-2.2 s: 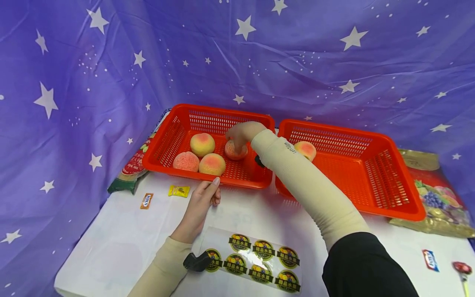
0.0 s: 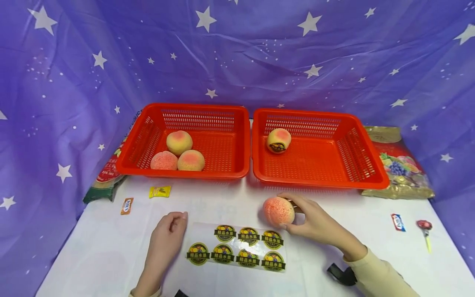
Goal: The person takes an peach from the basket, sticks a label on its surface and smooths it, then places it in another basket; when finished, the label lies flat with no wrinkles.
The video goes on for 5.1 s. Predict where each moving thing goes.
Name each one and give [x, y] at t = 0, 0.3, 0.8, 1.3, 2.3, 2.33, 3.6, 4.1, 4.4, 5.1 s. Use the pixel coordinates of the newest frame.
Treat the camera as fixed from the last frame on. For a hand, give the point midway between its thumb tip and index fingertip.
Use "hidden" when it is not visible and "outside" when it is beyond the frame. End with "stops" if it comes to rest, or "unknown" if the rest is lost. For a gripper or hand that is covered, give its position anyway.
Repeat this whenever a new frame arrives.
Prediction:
pink speckled peach: [279, 212] [272, 205] [276, 208] stops
sheet of fruit labels: [237, 247] [237, 247] [240, 247] [242, 244] [242, 237] [242, 237] [248, 252] [254, 257] stops
round black and yellow label: [225, 233] [225, 233] [225, 233] [230, 234] [255, 232] [255, 232] [254, 235] [261, 227] [271, 222] [308, 205]
round black and yellow label: [249, 236] [249, 236] [249, 236] [255, 237] hidden hidden hidden [271, 252] [268, 252] [268, 249]
left hand: [184, 216] [186, 227] [197, 234] [206, 234] [238, 226] [239, 227] [238, 251] [227, 256] [211, 255] [272, 209]
right hand: [283, 213] [275, 208] [283, 212] [286, 213] [255, 244] [255, 244] [263, 239] [273, 229] [284, 225] [324, 210]

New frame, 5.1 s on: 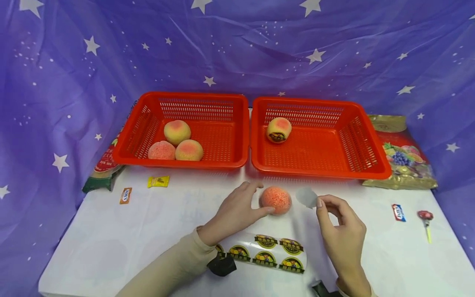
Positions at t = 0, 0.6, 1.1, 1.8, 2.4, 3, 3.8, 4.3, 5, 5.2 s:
pink speckled peach: [275, 200] [276, 201] [255, 209] [252, 216] [249, 216] [246, 214] [245, 213] [245, 203] stops
round black and yellow label: [307, 197] [317, 194] [316, 194] [269, 205] [257, 209] [252, 208] [252, 207] [249, 197] [249, 208] [249, 207]
left hand: [270, 201] [284, 205] [256, 204] [254, 209] [253, 208] [250, 206] [247, 206] [242, 198] [243, 200] [245, 201]
right hand: [323, 203] [337, 202] [336, 202] [281, 219] [264, 229] [257, 232] [250, 237] [269, 213] [259, 218] [259, 217]

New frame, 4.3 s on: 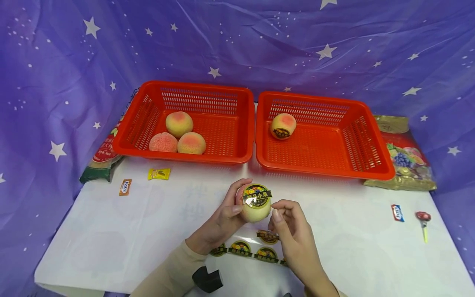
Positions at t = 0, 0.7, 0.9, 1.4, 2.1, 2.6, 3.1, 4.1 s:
round black and yellow label: [256, 196] [256, 206] [256, 205] [252, 204] [250, 208] [253, 212] [253, 211] [250, 202]
right hand: [277, 212] [266, 217] [265, 216] [267, 211] [264, 214] [265, 214] [269, 213] [377, 158]

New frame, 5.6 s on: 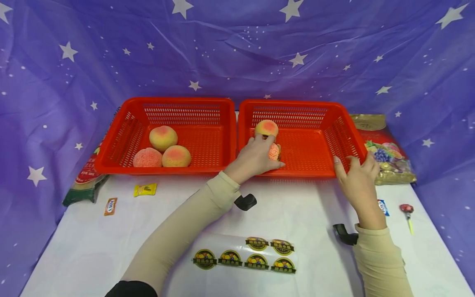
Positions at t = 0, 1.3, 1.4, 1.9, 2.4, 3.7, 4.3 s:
left hand: [283, 154] [274, 155] [275, 155] [276, 156] [254, 168] [169, 178] [171, 178]

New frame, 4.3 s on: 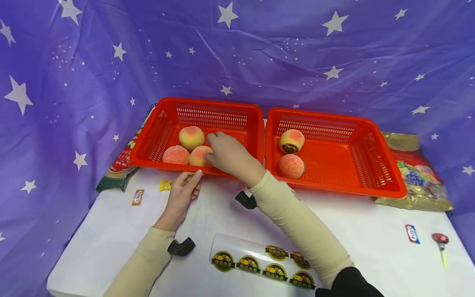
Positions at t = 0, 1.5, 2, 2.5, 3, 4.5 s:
yellow peach with pink blush: [200, 157] [198, 157] [210, 142] [236, 167] [256, 212] [260, 213]
left hand: [199, 177] [200, 176] [200, 177] [200, 177] [200, 177] [214, 207]
right hand: [207, 152] [197, 155] [207, 141] [235, 167] [258, 214] [261, 215]

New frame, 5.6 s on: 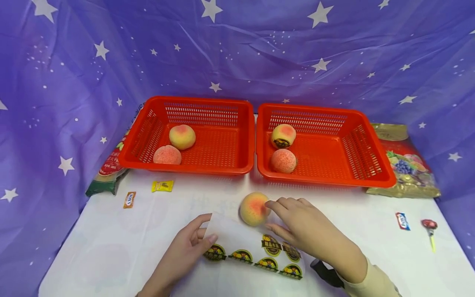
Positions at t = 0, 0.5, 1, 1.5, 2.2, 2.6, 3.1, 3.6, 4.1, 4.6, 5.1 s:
yellow peach with pink blush: [255, 209] [255, 209] [255, 209] [255, 209] [255, 209] [255, 209] [256, 209] [257, 207] [262, 194] [262, 183] [264, 183]
sheet of fruit labels: [253, 246] [241, 228] [242, 228] [248, 250] [241, 255] [247, 255] stops
round black and yellow label: [271, 244] [265, 220] [268, 223] [269, 220] [273, 216] [276, 214] [284, 204] [286, 202] [297, 186] [304, 166] [287, 168]
left hand: [217, 230] [206, 217] [205, 217] [207, 228] [197, 230] [226, 217] [258, 211] [267, 208] [264, 185] [262, 166] [264, 168]
right hand: [268, 221] [265, 229] [270, 227] [278, 223] [282, 219] [286, 217] [294, 209] [297, 207] [310, 192] [317, 171] [301, 174]

